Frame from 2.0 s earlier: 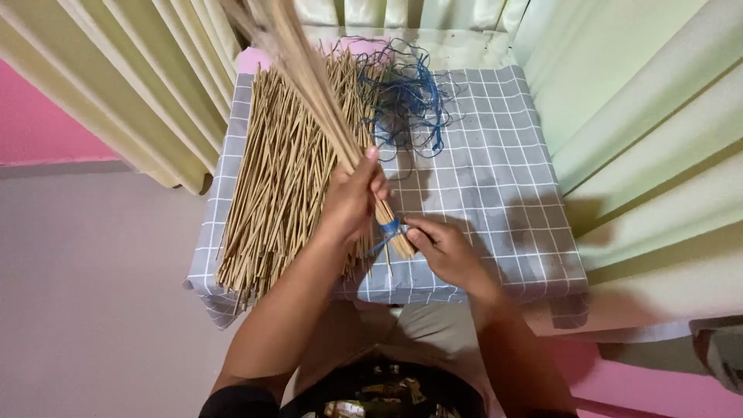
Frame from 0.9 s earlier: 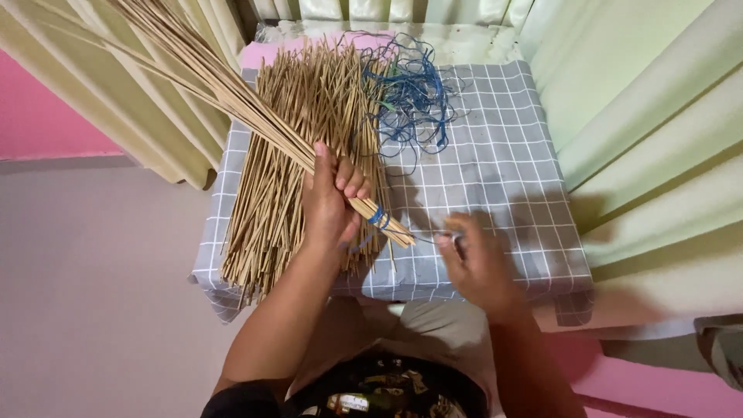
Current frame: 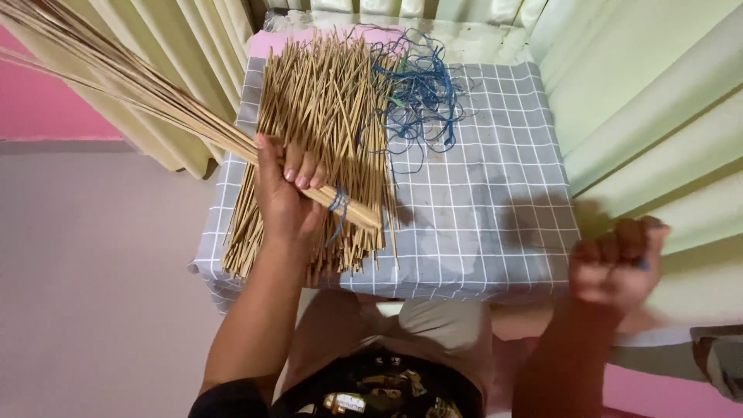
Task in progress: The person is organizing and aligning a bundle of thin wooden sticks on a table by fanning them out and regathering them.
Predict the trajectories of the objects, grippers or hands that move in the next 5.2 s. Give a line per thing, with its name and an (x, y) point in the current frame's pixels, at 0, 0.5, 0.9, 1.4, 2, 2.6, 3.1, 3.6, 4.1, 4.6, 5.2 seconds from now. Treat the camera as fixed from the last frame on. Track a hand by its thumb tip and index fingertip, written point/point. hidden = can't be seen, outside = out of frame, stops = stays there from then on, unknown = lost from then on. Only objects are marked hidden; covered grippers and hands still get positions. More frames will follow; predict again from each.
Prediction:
bundle of thin wooden sticks: (192, 116) (122, 146) (140, 148) (191, 140) (207, 113) (279, 109) (390, 105) (425, 96) (446, 102) (473, 104) (451, 112)
blue tying string: (340, 204) (411, 234) (699, 157) (546, 104) (424, 62) hidden hidden hidden hidden hidden hidden
left hand: (256, 143)/(278, 151) (138, 138)/(166, 137) (165, 140)/(189, 141) (253, 164)/(276, 169) (276, 157)/(291, 165) (320, 153)/(331, 176) (418, 169)/(417, 186) (424, 221)/(425, 202) (416, 220)/(417, 214) (318, 208)/(314, 206) (425, 239)/(419, 223)
right hand: (670, 232)/(661, 249) (562, 286)/(570, 287) outside/(695, 118) outside (423, 51)/(439, 67) (385, 178)/(373, 187) (400, 223)/(390, 240) (422, 205)/(421, 217) (425, 201)/(420, 209) (435, 196)/(429, 200) (420, 207)/(417, 213)

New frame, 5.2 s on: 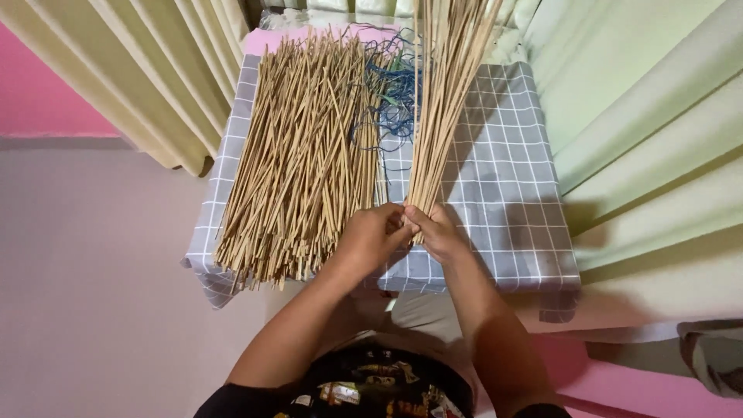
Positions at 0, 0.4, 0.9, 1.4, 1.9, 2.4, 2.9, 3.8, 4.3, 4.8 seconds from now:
bundle of thin wooden sticks: (440, 110) (441, 116) (474, 106) (443, 112) (446, 115) (490, 115) (476, 114) (446, 120) (491, 117) (466, 120)
thin wooden stick: (416, 110) (400, 115) hidden hidden hidden hidden hidden hidden hidden hidden
thin wooden stick: hidden hidden hidden hidden (415, 126) (306, 92) hidden hidden hidden hidden
thin wooden stick: hidden hidden hidden hidden hidden hidden hidden (418, 134) (302, 111) hidden
left hand: (411, 235)/(406, 219) (385, 233)/(394, 225) (302, 216)/(303, 212) (401, 235)/(393, 220) (394, 234)/(396, 223) (297, 207)/(299, 198) (301, 216)/(303, 210) (396, 236)/(396, 234) (294, 199)/(295, 196) (345, 214)/(344, 213)
right hand: (408, 204)/(406, 209) (405, 205)/(406, 213) (421, 193)/(419, 200) (407, 207)/(406, 209) (408, 205)/(409, 206) (429, 191)/(427, 192) (420, 196)/(419, 197) (400, 215)/(403, 207) (423, 197)/(425, 190) (408, 205)/(409, 196)

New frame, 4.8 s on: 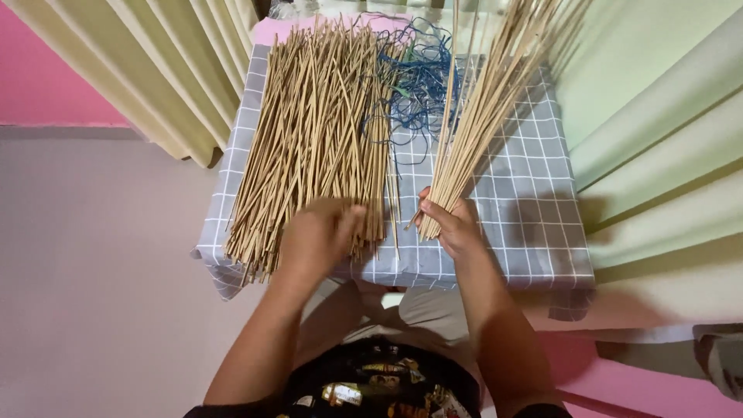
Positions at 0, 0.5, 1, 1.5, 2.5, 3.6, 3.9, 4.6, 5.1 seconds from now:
left hand: (357, 209)/(356, 208) (364, 207)/(366, 205) (321, 215)/(316, 214) (410, 232)/(414, 223) (400, 239)/(401, 228) (401, 230)/(397, 227) (407, 235)/(413, 229) (374, 205)/(364, 203) (379, 224)/(382, 216)
right hand: (421, 201)/(422, 192) (419, 204)/(419, 193) (422, 202)/(423, 188) (412, 213)/(418, 197) (414, 214)/(420, 200) (413, 213)/(419, 200) (417, 209)/(421, 194) stops

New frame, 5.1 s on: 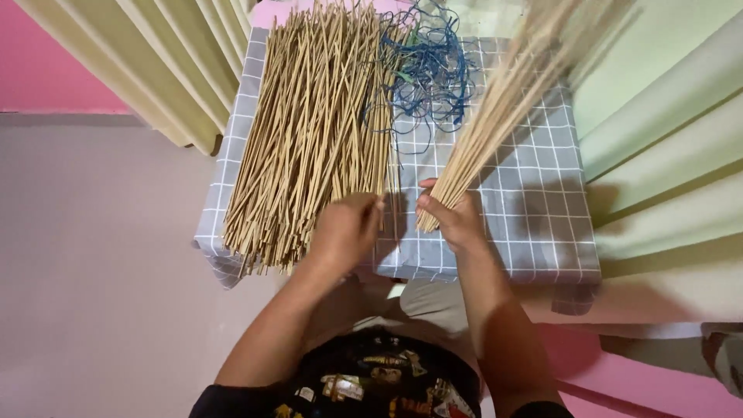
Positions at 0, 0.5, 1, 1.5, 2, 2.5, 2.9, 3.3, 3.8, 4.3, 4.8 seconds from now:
bundle of thin wooden sticks: (499, 107) (502, 106) (502, 108) (506, 107) (494, 104) (495, 114) (514, 112) (512, 110) (487, 111) (518, 115) (491, 107)
thin wooden stick: hidden (452, 125) (459, 115) (343, 117) hidden hidden hidden hidden hidden hidden hidden
left hand: (378, 218)/(381, 209) (322, 202)/(308, 199) (406, 237)/(415, 229) (320, 204)/(317, 201) (417, 232)/(417, 230) (380, 223)/(388, 211) (308, 201)/(310, 188) (314, 204)/(311, 202) (416, 236)/(419, 231) (308, 199)/(303, 204) (419, 244)/(415, 234)
right hand: (419, 198)/(423, 184) (419, 196)/(424, 183) (415, 205)/(424, 194) (421, 193)/(427, 184) (417, 204)/(422, 192) (415, 200)/(421, 192) (424, 192)/(430, 186) (425, 192)/(428, 190) (413, 208)/(417, 197) (429, 189)/(431, 189) (411, 210)/(414, 196)

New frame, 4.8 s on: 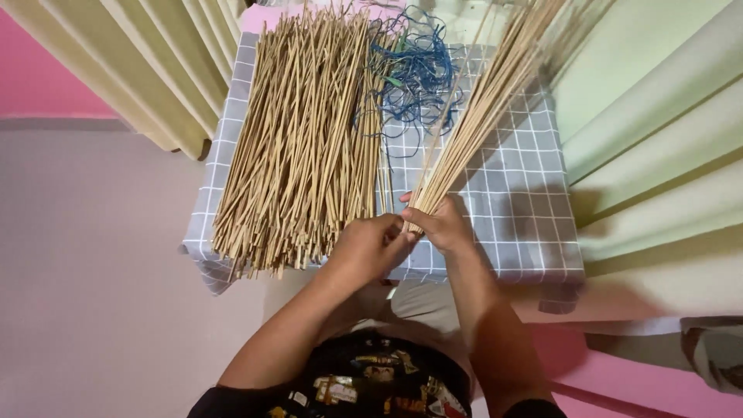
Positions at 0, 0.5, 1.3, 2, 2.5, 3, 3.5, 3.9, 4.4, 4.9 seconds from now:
bundle of thin wooden sticks: (478, 110) (483, 118) (487, 108) (487, 114) (478, 115) (474, 116) (489, 114) (474, 115) (514, 110) (473, 115)
left hand: (410, 243)/(406, 233) (354, 223)/(362, 219) (401, 243)/(403, 237) (306, 201)/(307, 197) (386, 228)/(382, 222) (390, 245)/(393, 242) (306, 200)/(303, 207) (403, 242)/(403, 232) (322, 193)/(322, 184) (381, 220)/(372, 219)
right hand: (401, 211)/(405, 197) (405, 205)/(406, 193) (403, 211)/(404, 202) (414, 199)/(412, 190) (404, 208)/(403, 196) (399, 218)/(397, 202) (411, 204)/(408, 189) (404, 211)/(400, 197) (420, 192)/(411, 189) (403, 201)/(402, 201)

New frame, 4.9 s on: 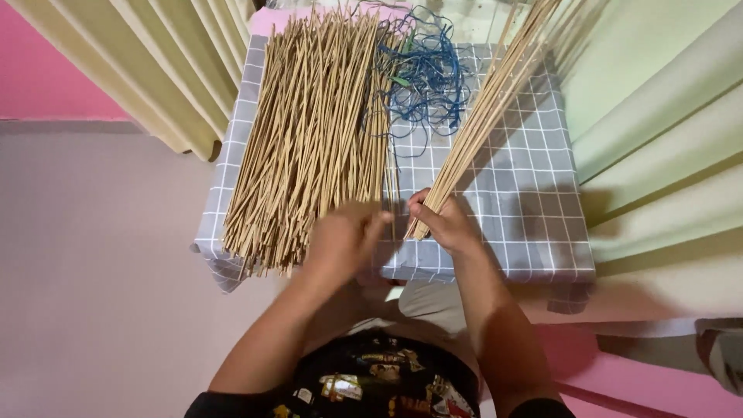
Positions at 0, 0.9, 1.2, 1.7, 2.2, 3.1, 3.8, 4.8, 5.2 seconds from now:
bundle of thin wooden sticks: (481, 114) (481, 114) (481, 111) (477, 113) (493, 112) (496, 113) (483, 116) (491, 110) (476, 101)
left hand: (389, 219)/(380, 218) (321, 191)/(326, 193) (317, 199)/(312, 201) (411, 240)/(410, 232) (306, 174)/(311, 176) (423, 234)/(421, 231) (331, 196)/(334, 193) (407, 237)/(413, 235) (301, 178)/(297, 172)
right hand: (410, 201)/(410, 200) (417, 203)/(411, 193) (419, 202)/(411, 194) (409, 210)/(404, 198) (429, 189)/(422, 179) (424, 194)/(415, 191) (425, 193)/(416, 190) (413, 203)/(411, 200) (439, 183)/(429, 172)

